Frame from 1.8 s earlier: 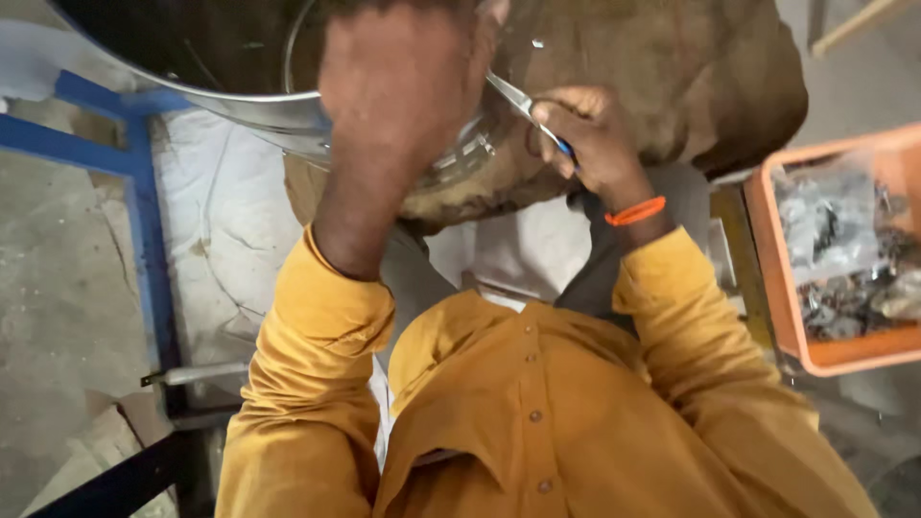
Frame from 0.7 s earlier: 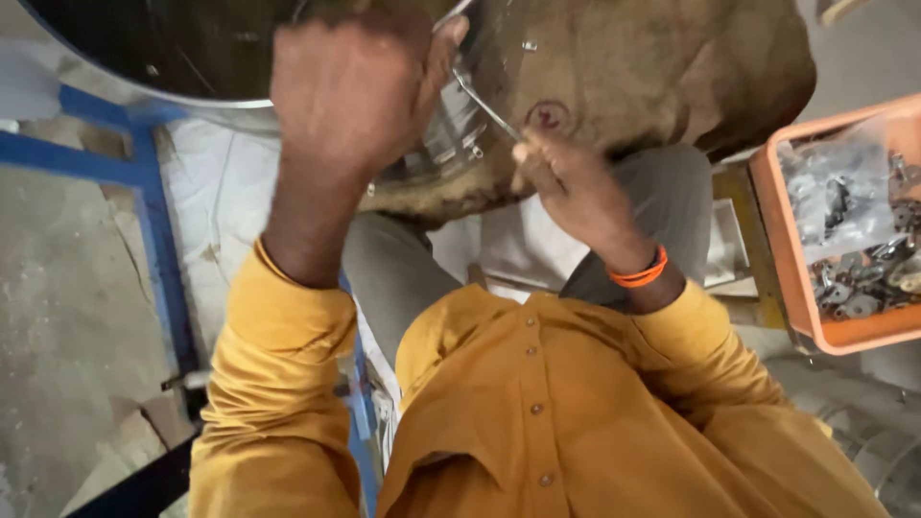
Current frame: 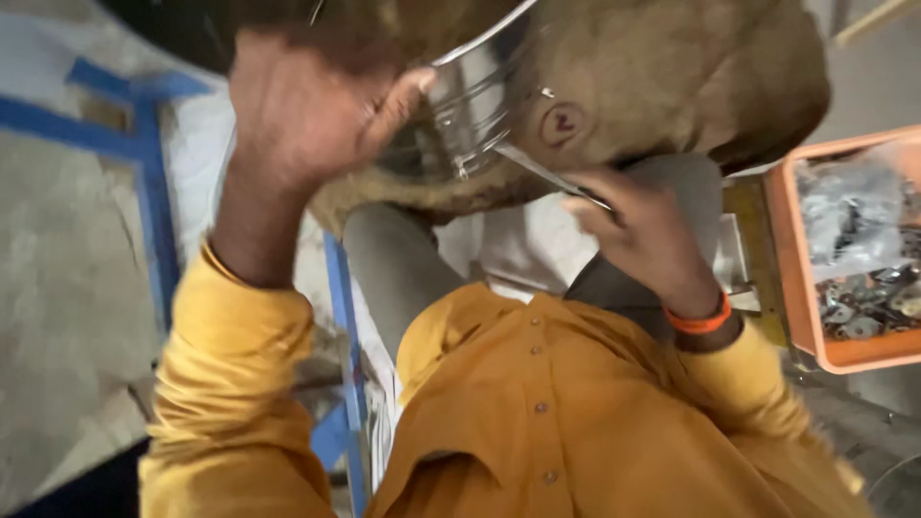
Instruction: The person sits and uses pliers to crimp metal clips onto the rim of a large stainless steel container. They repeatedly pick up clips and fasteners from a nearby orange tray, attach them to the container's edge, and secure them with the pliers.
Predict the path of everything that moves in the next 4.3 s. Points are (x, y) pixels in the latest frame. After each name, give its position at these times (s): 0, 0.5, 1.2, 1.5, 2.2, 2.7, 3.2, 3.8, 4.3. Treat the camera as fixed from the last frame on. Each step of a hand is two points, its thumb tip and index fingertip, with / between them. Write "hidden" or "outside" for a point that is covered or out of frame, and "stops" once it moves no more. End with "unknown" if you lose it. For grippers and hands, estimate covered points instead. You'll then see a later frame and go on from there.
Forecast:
large stainless steel container: (331, 36) (300, 80) (294, 81) (279, 74) outside (280, 12) (285, 25) (273, 57) (289, 57)
blue-handled scissors: (558, 181) (596, 192) (555, 122) (521, 101) (556, 108) (517, 136) (532, 133) (521, 121) (511, 111)
left hand: (426, 78)/(382, 77) (523, 15)/(489, 38) (474, 42)/(445, 37) (486, 39)/(433, 51) (487, 30)/(441, 3) (495, 21)/(442, 39) (505, 22)/(454, 43) (507, 22)/(454, 41) (499, 25)/(445, 46)
right hand: (570, 207)/(568, 177) (606, 215)/(603, 187) (579, 153)/(572, 128) (558, 149)/(534, 116) (570, 108)/(553, 102) (517, 157)/(510, 160) (528, 151)/(518, 146) (508, 153)/(511, 149) (527, 136)/(522, 100)

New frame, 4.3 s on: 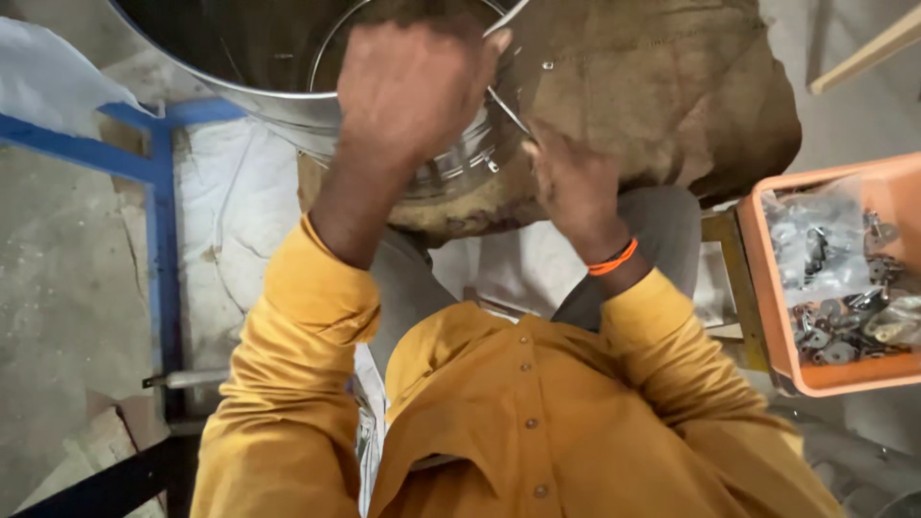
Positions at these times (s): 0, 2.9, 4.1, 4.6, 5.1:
large stainless steel container: (317, 58) (333, 82) outside outside outside
blue-handled scissors: (515, 119) hidden (500, 183) hidden hidden
left hand: (508, 39)/(458, 56) (530, 36)/(500, 62) (500, 89)/(448, 115) (539, 2)/(500, 33) (542, 11)/(494, 35)
right hand: (529, 144)/(525, 109) (568, 128)/(564, 113) (514, 188)/(494, 207) (492, 198)/(490, 185) (523, 201)/(506, 187)

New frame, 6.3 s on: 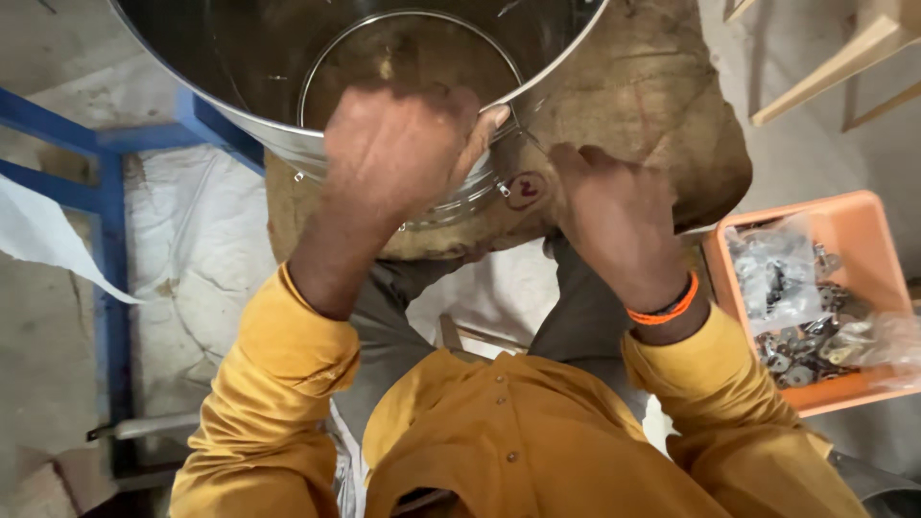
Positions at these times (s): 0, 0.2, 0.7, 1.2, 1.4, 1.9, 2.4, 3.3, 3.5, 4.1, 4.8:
large stainless steel container: (367, 72) (353, 61) (365, 3) outside outside outside outside outside outside (347, 85) (334, 39)
blue-handled scissors: (535, 144) (537, 148) (541, 159) (535, 167) (545, 166) (541, 152) (524, 168) (536, 212) (527, 214) (531, 247) (568, 116)
left hand: (499, 117)/(447, 123) (496, 119)/(448, 126) (498, 121)/(430, 140) (573, 56)/(524, 79) (568, 58)/(518, 81) (565, 59)/(519, 87) (549, 64)/(504, 88) (566, 69)/(519, 95) (564, 69)/(515, 94) (439, 83)/(385, 121) (519, 51)/(481, 63)
right hand: (561, 176)/(559, 157) (567, 170)/(551, 147) (551, 194)/(555, 152) (544, 181)/(538, 200) (547, 179)/(540, 182) (538, 179)/(557, 186) (517, 176)/(527, 157) (541, 186)/(527, 204) (535, 190)/(513, 201) (547, 265)/(538, 235) (590, 154)/(581, 118)

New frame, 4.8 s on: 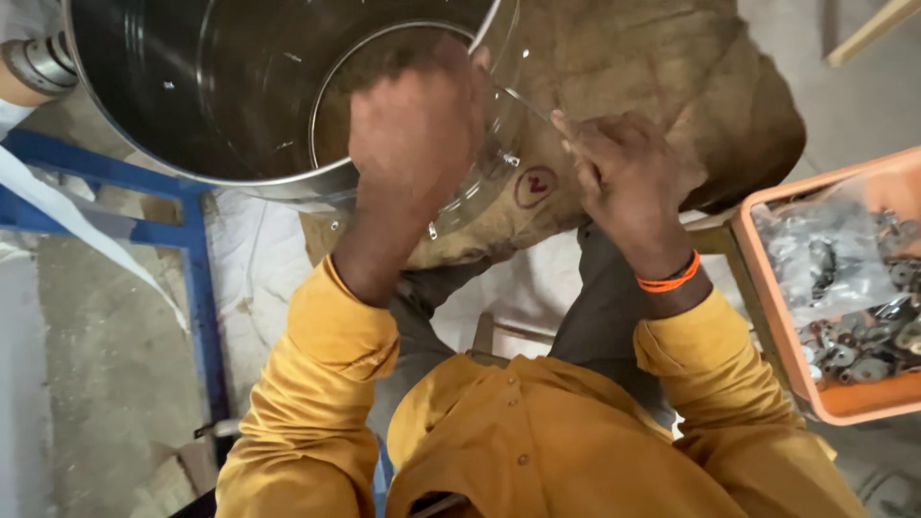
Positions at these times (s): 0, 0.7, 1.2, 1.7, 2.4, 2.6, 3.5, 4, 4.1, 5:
large stainless steel container: (302, 86) (297, 84) (314, 85) (309, 86) (329, 73) (307, 92) (310, 75) (294, 85) (296, 80) (305, 82)
blue-handled scissors: (544, 117) (543, 132) (543, 141) (533, 159) (530, 184) (541, 242) (575, 181) (517, 142) (500, 134) (592, 176)
left hand: (478, 65)/(446, 81) (491, 69)/(462, 93) (483, 80)/(454, 107) (479, 87)/(450, 109) (467, 102)/(432, 120) (391, 146)/(352, 157) (431, 121)/(403, 105) (437, 121)/(383, 166) (440, 121)/(387, 160) (408, 113)/(363, 141)
right hand: (573, 151)/(556, 117) (531, 144)/(521, 129) (538, 124)/(533, 126) (534, 177)/(550, 150) (542, 184)/(522, 191) (547, 244)/(529, 243) (584, 201)/(586, 175) (543, 166)/(531, 136) (530, 163)/(518, 131) (576, 184)/(589, 163)

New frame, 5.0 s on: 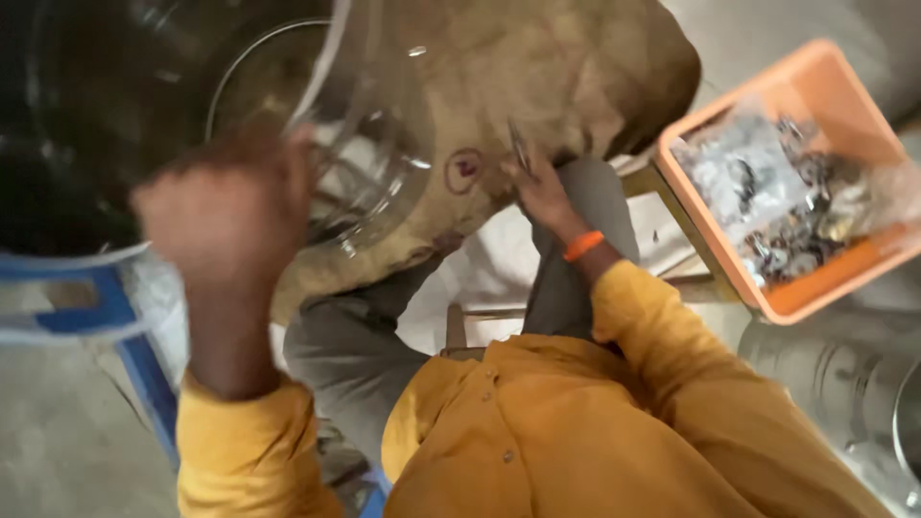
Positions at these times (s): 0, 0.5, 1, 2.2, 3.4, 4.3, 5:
large stainless steel container: (194, 122) (268, 94) (365, 112) (432, 141) stops
blue-handled scissors: (520, 150) (518, 112) stops
small metal washer: hidden hidden hidden hidden (821, 248) (547, 283) (487, 307)
left hand: (297, 130)/(260, 171) (248, 158)/(219, 211) (244, 217)/(223, 205) (486, 327)/(476, 325) (476, 315)/(469, 313) (534, 288)/(532, 281) (484, 312)/(486, 306)
right hand: (507, 161)/(514, 138) (483, 168)/(481, 130) (486, 174)/(483, 141) (815, 234)/(826, 208) (824, 251)/(830, 249) (588, 277)/(580, 269) (776, 214)/(778, 215)

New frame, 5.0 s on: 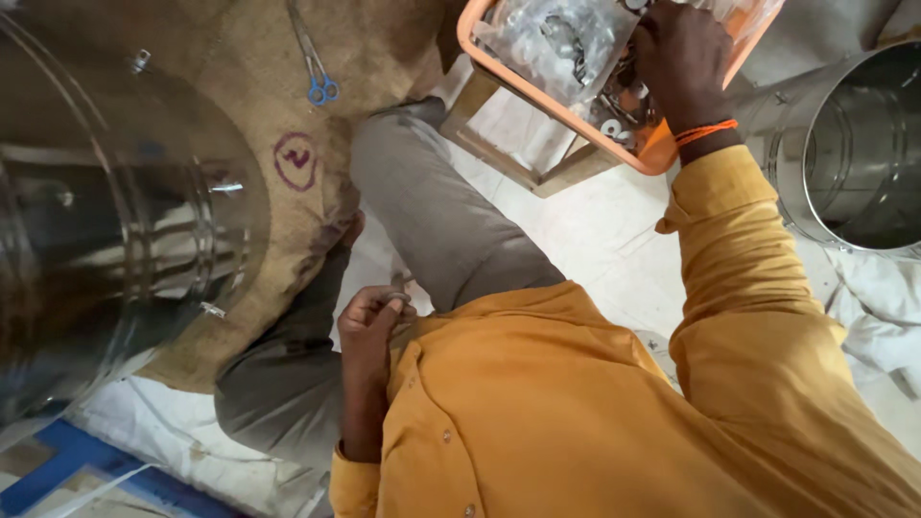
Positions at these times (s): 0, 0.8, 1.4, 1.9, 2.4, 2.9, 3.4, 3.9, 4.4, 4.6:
small metal washer: (399, 298) (388, 296) (400, 293) (399, 297) (413, 299) (399, 291) (385, 284) (381, 276) (374, 271) hidden
left hand: (398, 304)/(398, 297) (393, 290)/(398, 289) (400, 294)/(405, 293) (400, 298)/(404, 304) (414, 299)/(417, 299) (396, 288)/(391, 293) (384, 284)/(385, 283) (381, 281)/(382, 282) (370, 273)/(375, 277) (367, 277)/(381, 286)
right hand: (648, 38)/(652, 38) (629, 46)/(640, 40) (617, 93)/(623, 87) (622, 93)/(628, 88) (556, 16)/(561, 10) outside (678, 24)/(672, 19) (666, 11)/(671, 6) (456, 231)/(447, 216) (390, 310)/(379, 294)

